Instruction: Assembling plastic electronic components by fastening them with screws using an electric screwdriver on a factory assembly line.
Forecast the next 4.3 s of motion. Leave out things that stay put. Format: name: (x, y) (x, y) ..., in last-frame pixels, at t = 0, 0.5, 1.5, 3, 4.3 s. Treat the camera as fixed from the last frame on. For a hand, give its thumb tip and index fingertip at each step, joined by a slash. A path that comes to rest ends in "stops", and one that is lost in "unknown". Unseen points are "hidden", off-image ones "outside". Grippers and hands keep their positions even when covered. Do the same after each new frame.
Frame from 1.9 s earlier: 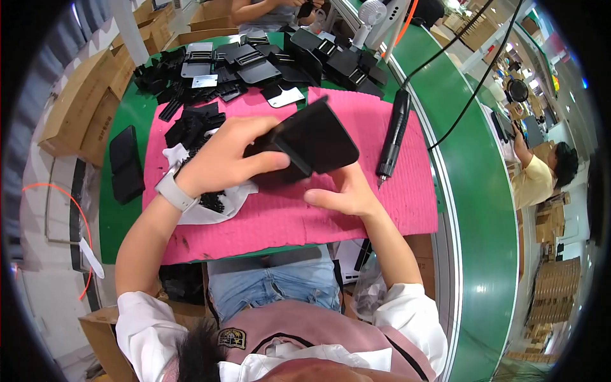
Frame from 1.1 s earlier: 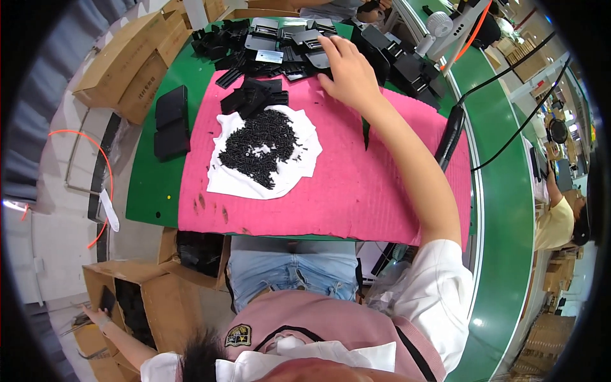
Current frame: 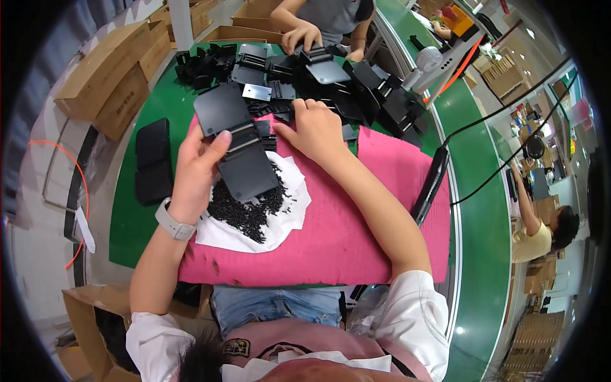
black electric screwdriver: (432, 185) (432, 185) (432, 185) (455, 193) (438, 174)
black hinged plastic stand: (237, 141) (256, 175) (327, 200) (337, 210) (337, 210)
small black plastic cover plate: hidden (279, 165) (329, 197) (341, 204) (341, 204)
left hand: (224, 129)/(229, 116) (243, 149)/(259, 153) (252, 188)/(252, 171) (331, 183)/(332, 188) (316, 187)/(310, 184)
right hand: (283, 124)/(298, 107) (306, 164)/(281, 152) (342, 210)/(341, 192) (504, 168)/(449, 90) (455, 158)/(412, 121)

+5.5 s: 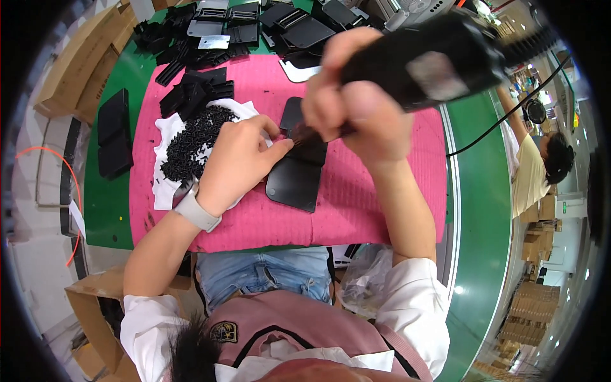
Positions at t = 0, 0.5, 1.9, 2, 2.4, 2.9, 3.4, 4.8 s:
black electric screwdriver: (391, 76) (400, 113) (420, 110) (419, 111) (408, 110) (427, 107) (415, 93) (417, 135)
black hinged plastic stand: (299, 153) (299, 153) (299, 153) (299, 153) (299, 153) (304, 152) (300, 153) (279, 165)
left hand: (286, 140)/(273, 136) (273, 127)/(307, 133) (280, 167)/(282, 156) (280, 167)/(282, 156) (278, 167)/(281, 160) (285, 175)/(288, 141) (284, 172)/(289, 149) (277, 163)/(273, 151)
right hand: (346, 90)/(324, 55) (464, 135)/(378, 61) (497, 121)/(432, 55) (495, 120)/(427, 56) (464, 118)/(402, 59) (462, 107)/(409, 69) (385, 90)/(375, 74) (332, 172)/(339, 122)

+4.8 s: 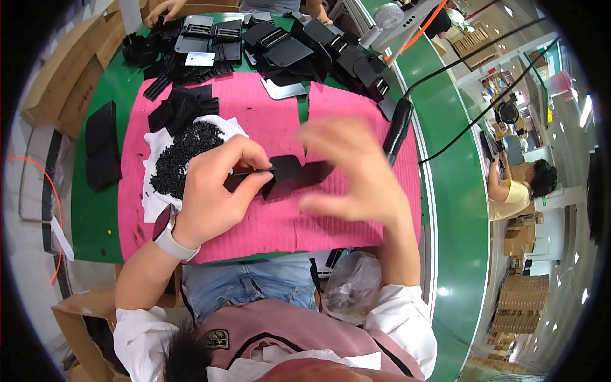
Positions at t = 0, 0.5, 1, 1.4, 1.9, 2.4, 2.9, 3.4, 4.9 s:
black electric screwdriver: (397, 130) (397, 130) (397, 130) (397, 130) (397, 130) (397, 130) (397, 130) (397, 130) (385, 135)
black hinged plastic stand: (267, 176) (259, 171) (49, 315) hidden hidden hidden hidden hidden hidden
black hinged plastic stand: (277, 42) (277, 42) (277, 42) (278, 25) (151, 118) (144, 102) (161, 117) (179, 145) (289, 178)
small black plastic cover plate: hidden hidden hidden hidden hidden (200, 56) (207, 47) (173, 143) (295, 174)
left hand: (264, 175)/(261, 163) (241, 166)/(249, 150) unknown
right hand: (313, 182)/(319, 136) (295, 191)/(293, 180) (303, 68)/(294, 45) (304, 51)/(291, 24) (204, 148)/(177, 113) (206, 64)/(202, 48) (219, 58)/(216, 47) (212, 153)/(197, 139) (381, 120)/(381, 117)

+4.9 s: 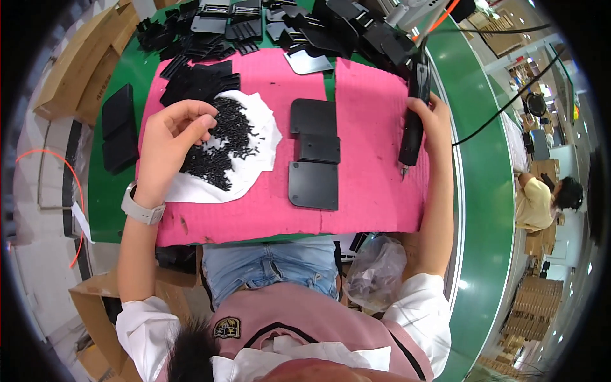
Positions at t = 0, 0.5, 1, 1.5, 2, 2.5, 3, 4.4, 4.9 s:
black electric screwdriver: (415, 115) (444, 134) (419, 140) (425, 101) (392, 75) (385, 87) (422, 102) (437, 109) (427, 98)
left hand: (209, 117)/(213, 113) (284, 139)/(291, 146) (276, 144)/(285, 146) (291, 151)/(282, 128) (299, 150)/(290, 137) (298, 152)/(289, 136) (290, 142)/(290, 128) (303, 167)/(305, 129) (299, 163)/(306, 131)
right hand: (411, 99)/(411, 96) (523, 168)/(502, 75) (500, 179)/(476, 95) (433, 97)/(402, 49) (312, 99)/(327, 67) (307, 121)/(318, 80) (428, 105)/(397, 57) (426, 99)/(404, 70) (400, 94)/(387, 74)

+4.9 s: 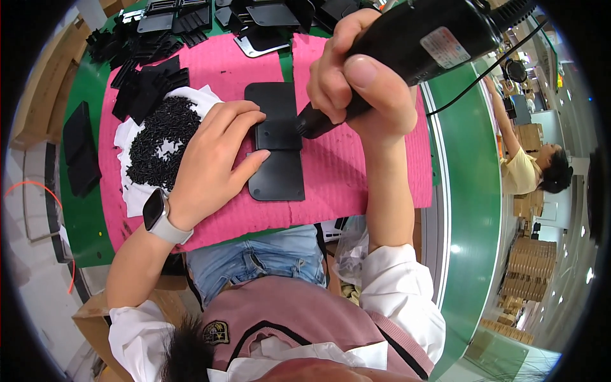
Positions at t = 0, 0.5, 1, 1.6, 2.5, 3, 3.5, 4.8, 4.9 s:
black electric screwdriver: (391, 62) (440, 101) (402, 112) stops
black hinged plastic stand: (274, 140) (277, 142) (276, 139) (215, 108) (85, 322) hidden hidden hidden hidden
black hinged plastic stand: hidden hidden hidden hidden outside outside (83, 102) (99, 98) (104, 97)
small black plastic cover plate: (278, 135) (280, 138) (280, 134) (230, 121) hidden hidden hidden hidden hidden
left hand: (259, 154)/(261, 118) (269, 155)/(252, 115) (275, 174)/(248, 153) (236, 149)/(215, 94) (79, 340)/(81, 331) (39, 221)/(36, 205) (66, 108)/(73, 85) (89, 103)/(98, 78) (90, 104)/(101, 77)
right hand: (354, 62)/(338, 40) (422, 81)/(411, 41) (334, 121)/(312, 84) (231, 187)/(239, 87) (332, 17)/outside outside (135, 86)/(134, 43) (127, 77)/(135, 67) (128, 73)/(137, 63)

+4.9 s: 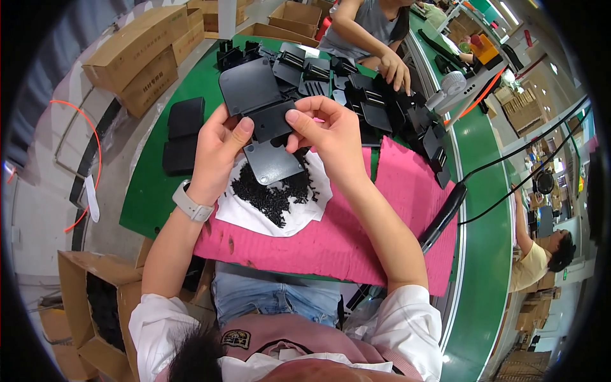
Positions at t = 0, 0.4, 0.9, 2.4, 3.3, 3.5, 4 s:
black electric screwdriver: (441, 218) (441, 218) (441, 218) (454, 199) (448, 216) (460, 209) (467, 194)
black hinged plastic stand: (263, 119) (263, 125) (305, 163) (364, 208) stops
small black plastic cover plate: (272, 121) (271, 123) (309, 162) (370, 203) stops
left hand: (249, 115)/(253, 97) (255, 119)/(255, 102) (288, 154)/(286, 134) (327, 189)/(323, 184) (338, 226)/(339, 223) (347, 218)/(346, 214) (355, 204)/(353, 202)
right hand: (288, 116)/(292, 111) (291, 114)/(293, 111) (326, 151)/(318, 150) (480, 181)/(464, 152) (499, 223)/(484, 181) (502, 199)/(486, 168) (470, 178)/(456, 155)

